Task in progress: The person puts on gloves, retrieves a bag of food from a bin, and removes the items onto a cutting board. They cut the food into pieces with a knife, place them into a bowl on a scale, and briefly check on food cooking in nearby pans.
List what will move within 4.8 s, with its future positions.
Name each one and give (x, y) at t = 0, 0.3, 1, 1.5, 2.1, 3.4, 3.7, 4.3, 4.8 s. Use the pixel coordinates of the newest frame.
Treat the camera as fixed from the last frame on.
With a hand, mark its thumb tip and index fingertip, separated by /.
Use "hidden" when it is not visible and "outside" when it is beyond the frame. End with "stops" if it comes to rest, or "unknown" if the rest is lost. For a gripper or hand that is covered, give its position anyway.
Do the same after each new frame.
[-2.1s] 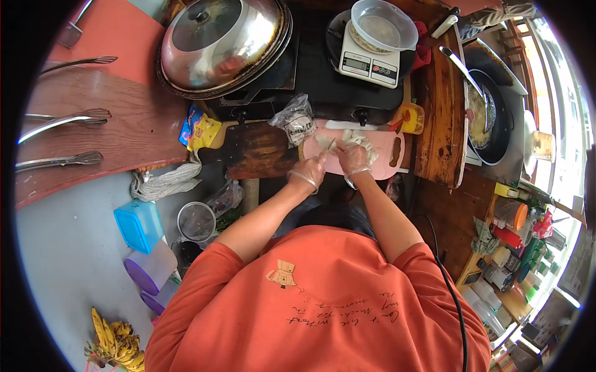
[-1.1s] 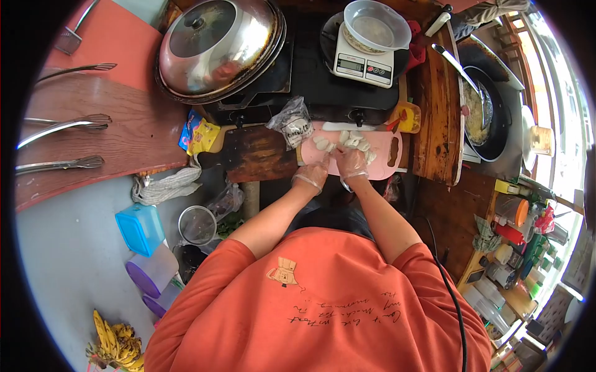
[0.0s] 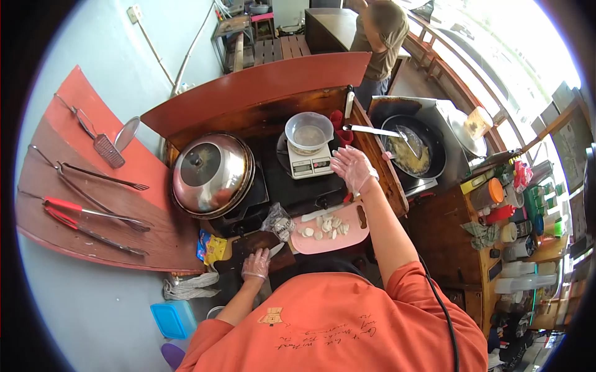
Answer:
domed steel lid with glass center: (210, 173) (210, 173) (220, 173) (217, 174) (212, 173) (420, 147) (418, 149) (419, 147) (414, 144)
long-handled metal skimmer: (382, 132) (382, 132) (414, 151) (441, 168) (433, 164) (438, 195) stops
left hand: (269, 260)/(266, 249) (264, 263)/(259, 251) (210, 148)/(201, 136) (209, 142)/(201, 143) (199, 156)/(196, 154) (437, 129)/(433, 125) (435, 129)/(429, 127) (438, 132)/(430, 127) (487, 205)/(487, 189)
right hand: (348, 145)/(340, 147) (358, 117)/(340, 120) (401, 141)/(393, 140) (452, 192)/(445, 193) (441, 192)/(433, 194) (455, 212)/(453, 213) (458, 214)/(452, 213) (464, 212)/(454, 213) (500, 183)/(494, 173)

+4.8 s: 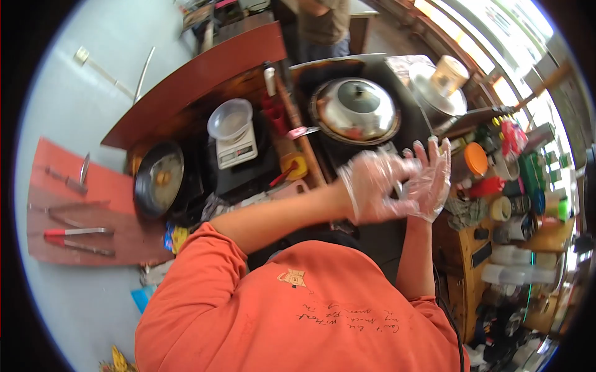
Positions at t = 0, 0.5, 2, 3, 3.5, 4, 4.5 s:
pile of white food slices: (268, 210) (268, 210) (267, 197) (236, 120) (230, 120) stops
left hand: (407, 194)/(408, 170) (257, 237)/(255, 229) (261, 193)/(255, 191) (230, 115)/(226, 117) (215, 104)/(221, 110) (203, 144)/(202, 143) (267, 204)/(269, 196)
right hand: (444, 156)/(443, 140) (275, 212)/(280, 210) (272, 189)/(264, 188) (232, 112)/(225, 112) (226, 102)/(230, 110) (233, 134)/(235, 136) (286, 203)/(284, 197)

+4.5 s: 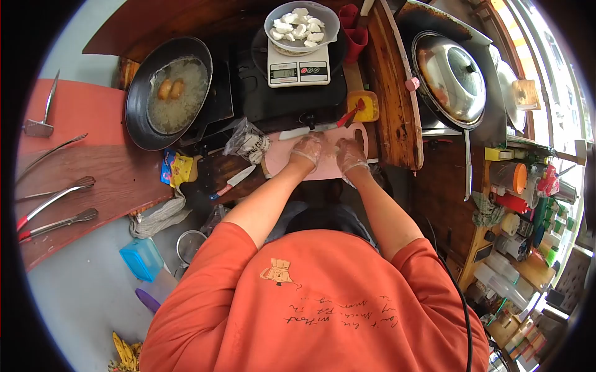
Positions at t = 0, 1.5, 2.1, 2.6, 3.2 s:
few small white food slices: (330, 144) (321, 148) (298, 22) hidden hidden
left hand: (319, 145)/(321, 135) (330, 143)/(323, 140) (305, 24)/(300, 24) (281, 38)/(277, 34) (407, 223)/(439, 228)
right hand: (342, 148)/(339, 140) (337, 136)/(326, 138) (366, 134)/(351, 134) (387, 112)/(344, 114) (472, 137)/(429, 74)

